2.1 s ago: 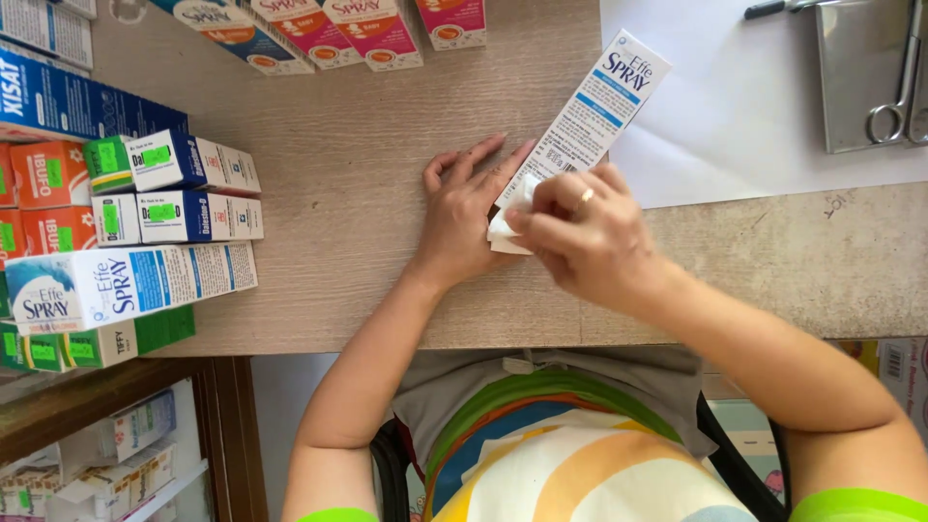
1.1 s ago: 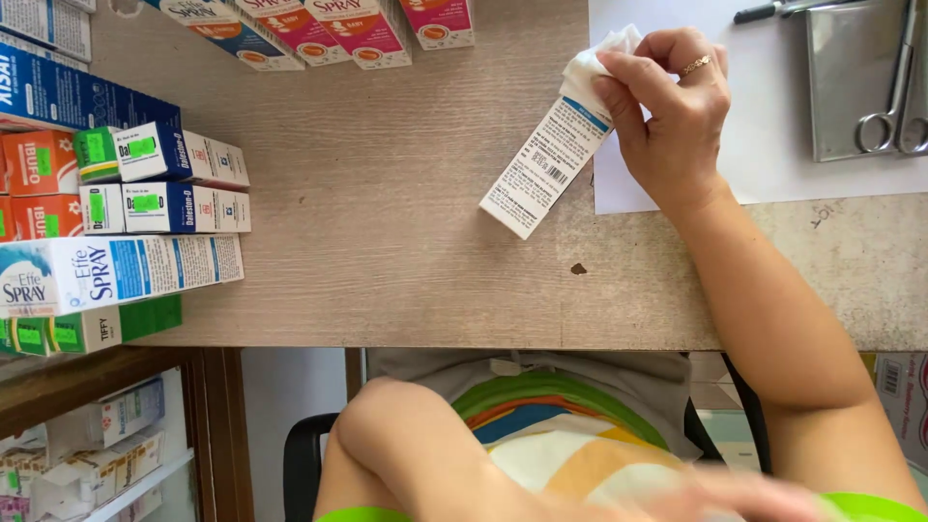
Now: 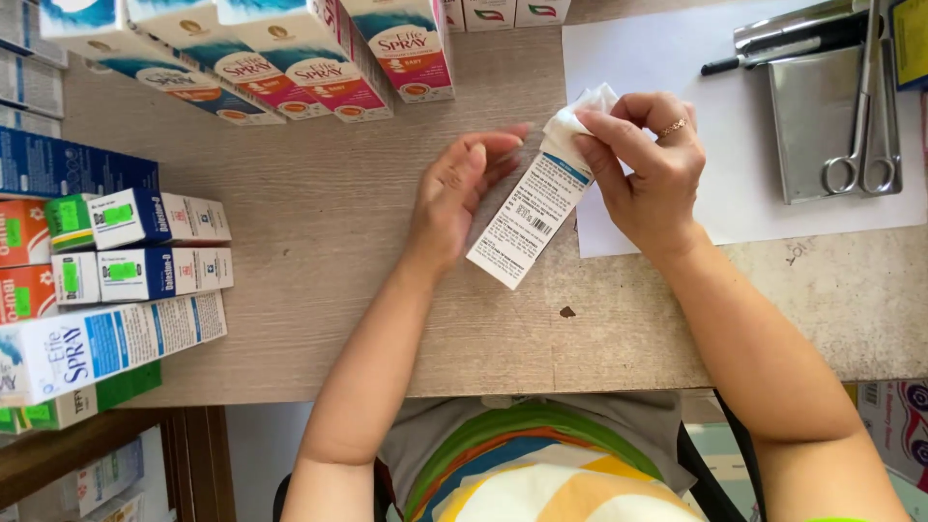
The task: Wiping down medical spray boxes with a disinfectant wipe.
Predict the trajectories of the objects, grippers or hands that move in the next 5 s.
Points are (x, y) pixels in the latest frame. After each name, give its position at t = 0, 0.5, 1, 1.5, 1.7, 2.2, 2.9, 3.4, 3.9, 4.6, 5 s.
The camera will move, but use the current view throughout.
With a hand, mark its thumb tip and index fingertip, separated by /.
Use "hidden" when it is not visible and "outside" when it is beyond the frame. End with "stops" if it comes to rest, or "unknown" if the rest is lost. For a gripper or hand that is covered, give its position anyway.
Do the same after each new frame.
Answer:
white and blue Effe Spray box: (542, 196) (542, 196) (542, 196) (550, 186) (549, 188) (545, 191) (533, 187) (536, 189) (543, 178) stops
white disinfectant wipe: (574, 123) (572, 119) (574, 115) (576, 117) (574, 117) (574, 120) (559, 141) (524, 166) (582, 110) (525, 177) (553, 154)
left hand: (473, 148)/(505, 148) (470, 126)/(504, 111) (473, 125)/(507, 110) (519, 279)/(522, 107) (535, 278)/(523, 108) (536, 261)/(523, 109) (524, 304)/(482, 141) (523, 294)/(481, 144) (524, 291)/(485, 148) stops
right hand: (576, 136)/(585, 117) (577, 131)/(585, 111) (579, 132)/(587, 109) (572, 136)/(580, 116) (570, 139)/(580, 116) (574, 141)/(582, 117) (569, 141)/(577, 132) (525, 192)/(525, 176) (584, 123)/(594, 96) (520, 212)/(521, 189) (554, 162)/(563, 141)

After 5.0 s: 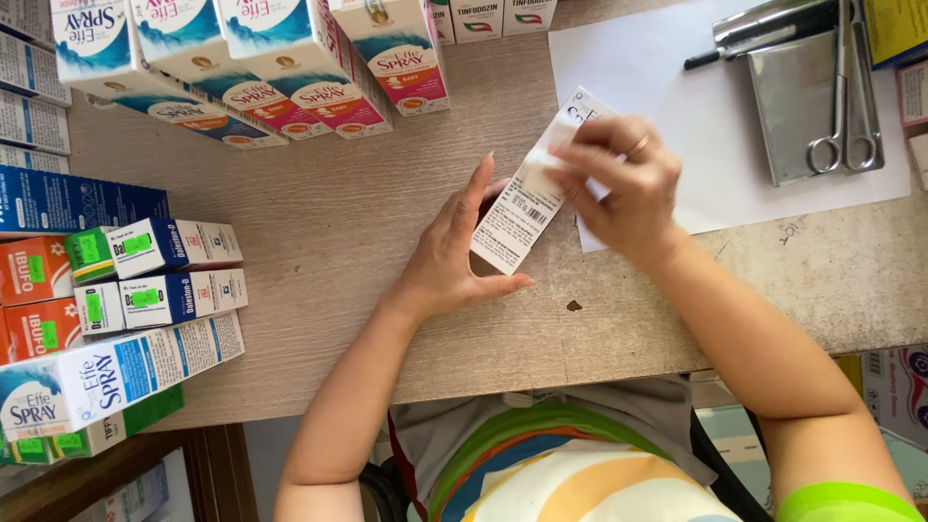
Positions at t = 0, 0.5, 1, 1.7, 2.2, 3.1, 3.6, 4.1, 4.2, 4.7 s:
white and blue Effe Spray box: (539, 181) (551, 166) (542, 181) (544, 176) (546, 174) (561, 174) (553, 171) (551, 170) stops
white disinfectant wipe: (548, 160) (500, 229) (547, 165) (568, 132) (494, 242) (634, 94) (578, 112) (501, 244) (513, 205) (547, 195)
left hand: (529, 291)/(485, 163) (530, 287)/(488, 162) (532, 285)/(481, 156) (533, 280)/(485, 160) (530, 277)/(479, 158) (508, 238)/(499, 176) (544, 288)/(508, 181) (530, 274)/(503, 178) stops
right hand: (549, 167)/(557, 146) (512, 251)/(505, 228) (551, 167)/(560, 148) (564, 149)/(573, 136) (507, 259)/(504, 248) (663, 88)/(649, 88) (586, 121)/(597, 93) (518, 254)/(505, 244) (527, 213)/(517, 201) (550, 203)/(555, 188)

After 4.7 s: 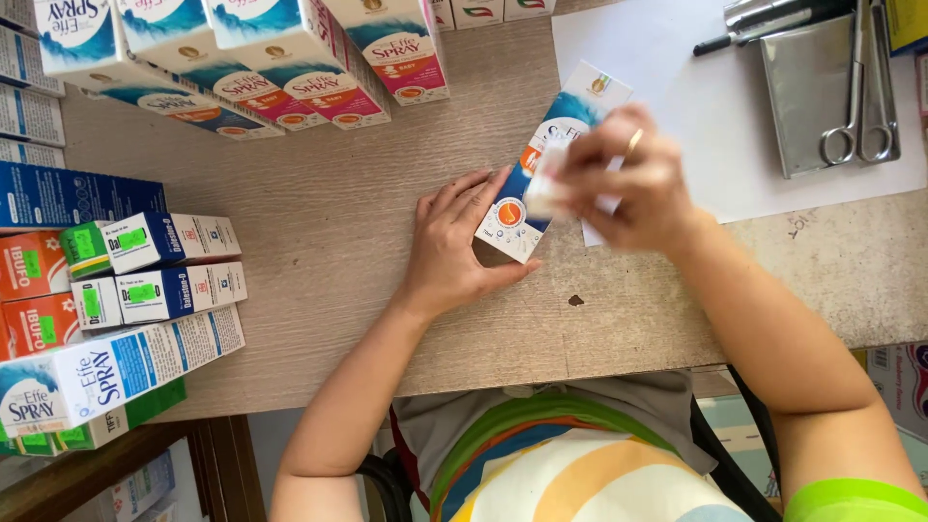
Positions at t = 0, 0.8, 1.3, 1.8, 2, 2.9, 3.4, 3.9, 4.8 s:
white disinfectant wipe: (548, 186) (577, 90) (497, 243) (660, 63) (639, 85) (525, 168) (565, 112) (534, 187) (537, 141)
left hand: (537, 270)/(505, 168) (540, 269)/(506, 169) (534, 269)/(506, 170) (537, 257)/(485, 153) (536, 256)/(500, 163) (549, 273)/(496, 161) (543, 264)/(503, 161) (542, 264)/(497, 162) (542, 261)/(482, 151)
right hand: (552, 193)/(557, 179) (588, 94)/(593, 80) (514, 263)/(502, 245) (669, 77)/(655, 82) (672, 87)/(651, 88) (536, 183)/(548, 178) (572, 112)/(577, 106) (547, 187)/(546, 173) (549, 147)/(550, 128)

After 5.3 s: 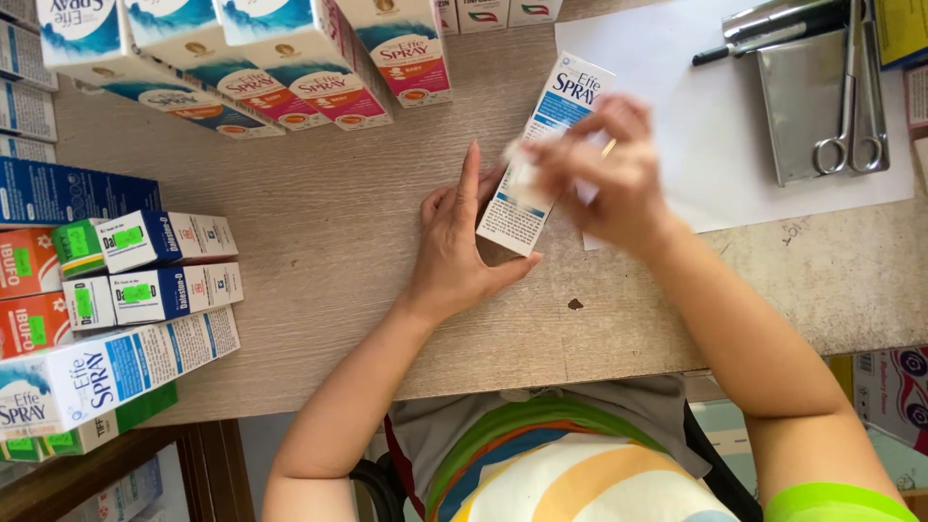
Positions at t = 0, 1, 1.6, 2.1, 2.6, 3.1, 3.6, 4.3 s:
white disinfectant wipe: (525, 174) (560, 110) (505, 172) (531, 137) (521, 156) (642, 73) (549, 129) (551, 128)
left hand: (539, 263)/(466, 151) (538, 265)/(486, 159) (533, 264)/(489, 167) (532, 263)/(489, 162) (531, 266)/(497, 169) (530, 264)/(479, 151) (522, 253)/(484, 150) (532, 274)/(487, 160)
right hand: (533, 180)/(536, 167) (559, 134)/(573, 123) (513, 183)/(516, 161) (540, 154)/(546, 130) (534, 159)/(530, 148) (664, 74)/(660, 77) (550, 140)/(565, 131) (564, 132)/(566, 130)

